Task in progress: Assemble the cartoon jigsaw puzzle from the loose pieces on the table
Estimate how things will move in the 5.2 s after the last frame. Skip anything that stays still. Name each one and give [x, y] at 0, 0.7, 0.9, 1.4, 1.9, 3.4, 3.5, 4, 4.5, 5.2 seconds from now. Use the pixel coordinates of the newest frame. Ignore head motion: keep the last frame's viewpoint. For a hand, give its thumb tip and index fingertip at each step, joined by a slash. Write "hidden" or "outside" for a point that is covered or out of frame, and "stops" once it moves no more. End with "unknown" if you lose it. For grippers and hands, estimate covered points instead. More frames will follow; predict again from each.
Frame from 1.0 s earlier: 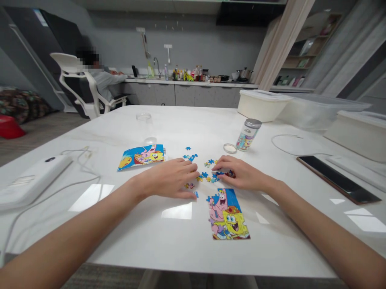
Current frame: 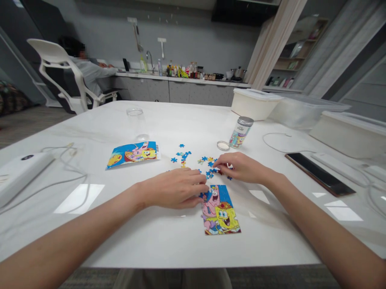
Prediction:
blue jigsaw piece: hidden hidden hidden [210, 176] [212, 176] [201, 181] [203, 179] [206, 175] [215, 161] [234, 160]
left hand: [201, 199]/[205, 194] [204, 218]/[217, 209] [197, 191]/[209, 188] [191, 177]/[188, 180] [192, 182]/[191, 185] [201, 181]/[196, 181] [200, 181]/[196, 181] [201, 175]/[201, 174] [180, 170]/[169, 177] [186, 180]/[178, 183]
right hand: [219, 167]/[214, 171] [224, 163]/[218, 167] [221, 168]/[215, 166] [216, 172]/[211, 173] [217, 177]/[212, 176] [203, 184]/[208, 178] [203, 183]/[208, 178] [209, 181]/[204, 170] [216, 164]/[214, 162] [235, 158]/[230, 158]

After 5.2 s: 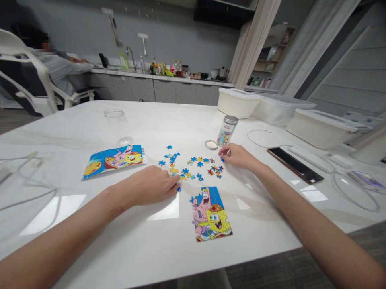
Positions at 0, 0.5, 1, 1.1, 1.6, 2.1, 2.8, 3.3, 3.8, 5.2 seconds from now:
blue jigsaw piece: [200, 177] [200, 177] [200, 177] [200, 177] [200, 177] [200, 177] [200, 177] [202, 181] [205, 181] [195, 188]
left hand: [175, 183]/[167, 187] [177, 188]/[166, 189] [154, 165]/[150, 174] [154, 164]/[148, 172] [155, 170]/[144, 174] [163, 174]/[151, 179] [163, 174]/[161, 177] [162, 174]/[163, 176] [170, 173]/[159, 178] [184, 210]/[185, 214]
right hand: [223, 157]/[219, 157] [227, 154]/[219, 155] [231, 154]/[222, 153] [229, 155]/[222, 154] [218, 160]/[215, 161] [207, 162]/[206, 166] [202, 174]/[199, 173] [202, 177]/[201, 180] [205, 181]/[203, 180] [193, 187]/[192, 186]

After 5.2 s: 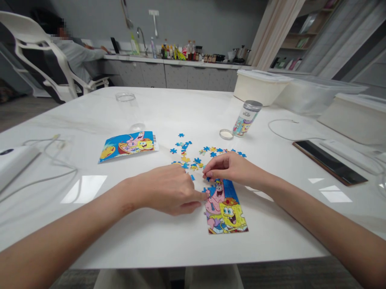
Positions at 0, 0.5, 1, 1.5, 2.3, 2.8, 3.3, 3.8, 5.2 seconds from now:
blue jigsaw piece: [208, 178] [208, 171] [217, 168] [218, 166] [213, 171] [205, 183] [205, 183] [211, 163] [214, 162]
left hand: [196, 200]/[196, 203] [195, 201]/[195, 200] [196, 190]/[184, 192] [195, 190]/[183, 192] [193, 188]/[183, 190] [194, 197]/[190, 199] [195, 197]/[191, 200] [177, 168]/[168, 173] [172, 136]/[167, 133]
right hand: [206, 177]/[204, 176] [208, 170]/[205, 168] [218, 157]/[212, 159] [217, 171]/[218, 165] [215, 169]/[212, 169] [208, 180]/[204, 181] [208, 179]/[202, 178] [215, 161]/[209, 163] [231, 144]/[225, 146]

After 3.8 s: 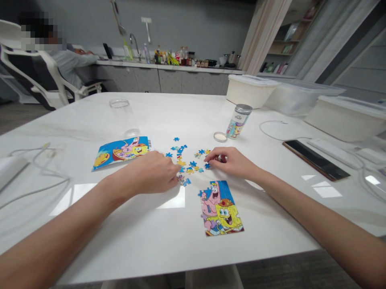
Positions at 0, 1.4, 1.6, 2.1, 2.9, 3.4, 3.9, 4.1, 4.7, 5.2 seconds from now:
left hand: [173, 172]/[164, 178] [167, 141]/[162, 138] [172, 149]/[169, 142] [175, 153]/[172, 145] [173, 146]/[173, 145] [174, 147]/[175, 145] [174, 146]/[174, 145] [174, 146]/[174, 146] [175, 148]/[175, 148] [163, 149]/[163, 151]
right hand: [211, 164]/[205, 166] [225, 146]/[220, 148] [227, 145]/[221, 148] [230, 145]/[224, 146] [229, 147]/[223, 148] [240, 141]/[231, 142] [240, 142]/[233, 145] stops

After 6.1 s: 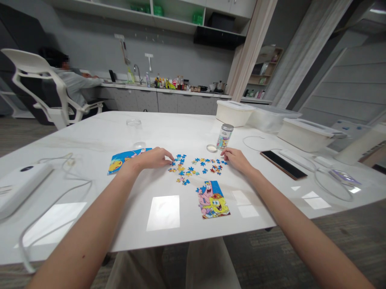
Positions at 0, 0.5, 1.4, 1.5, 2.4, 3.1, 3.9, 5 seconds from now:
left hand: [170, 163]/[173, 162] [169, 162]/[173, 161] [169, 162]/[174, 160] [171, 161]/[175, 159] [185, 174]/[184, 167] [178, 181]/[176, 179] [174, 185]/[174, 183] [174, 186]/[172, 185]
right hand: [226, 154]/[222, 157] [226, 154]/[222, 157] [227, 154]/[222, 157] [227, 154]/[222, 157] [208, 170]/[201, 163] [215, 164]/[208, 160] [215, 163]/[208, 160] [228, 152]/[222, 152]

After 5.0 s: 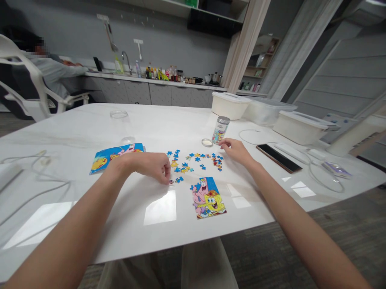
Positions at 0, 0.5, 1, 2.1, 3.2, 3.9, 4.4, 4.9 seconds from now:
blue jigsaw piece: hidden hidden hidden hidden [219, 155] [222, 156] [217, 151] [210, 159]
left hand: [166, 185]/[164, 184] [165, 182]/[163, 179] [163, 183]/[160, 179] [172, 168]/[173, 166] [181, 167]/[175, 166] [181, 165]/[176, 165] [182, 165]/[176, 165] [191, 161]/[188, 159]
right hand: [224, 147]/[218, 146] [222, 149]/[216, 150] [220, 151]/[215, 153] [220, 155]/[213, 154] [219, 154]/[214, 153] [225, 160]/[219, 154] [218, 154]/[215, 152] [209, 157]/[209, 156]

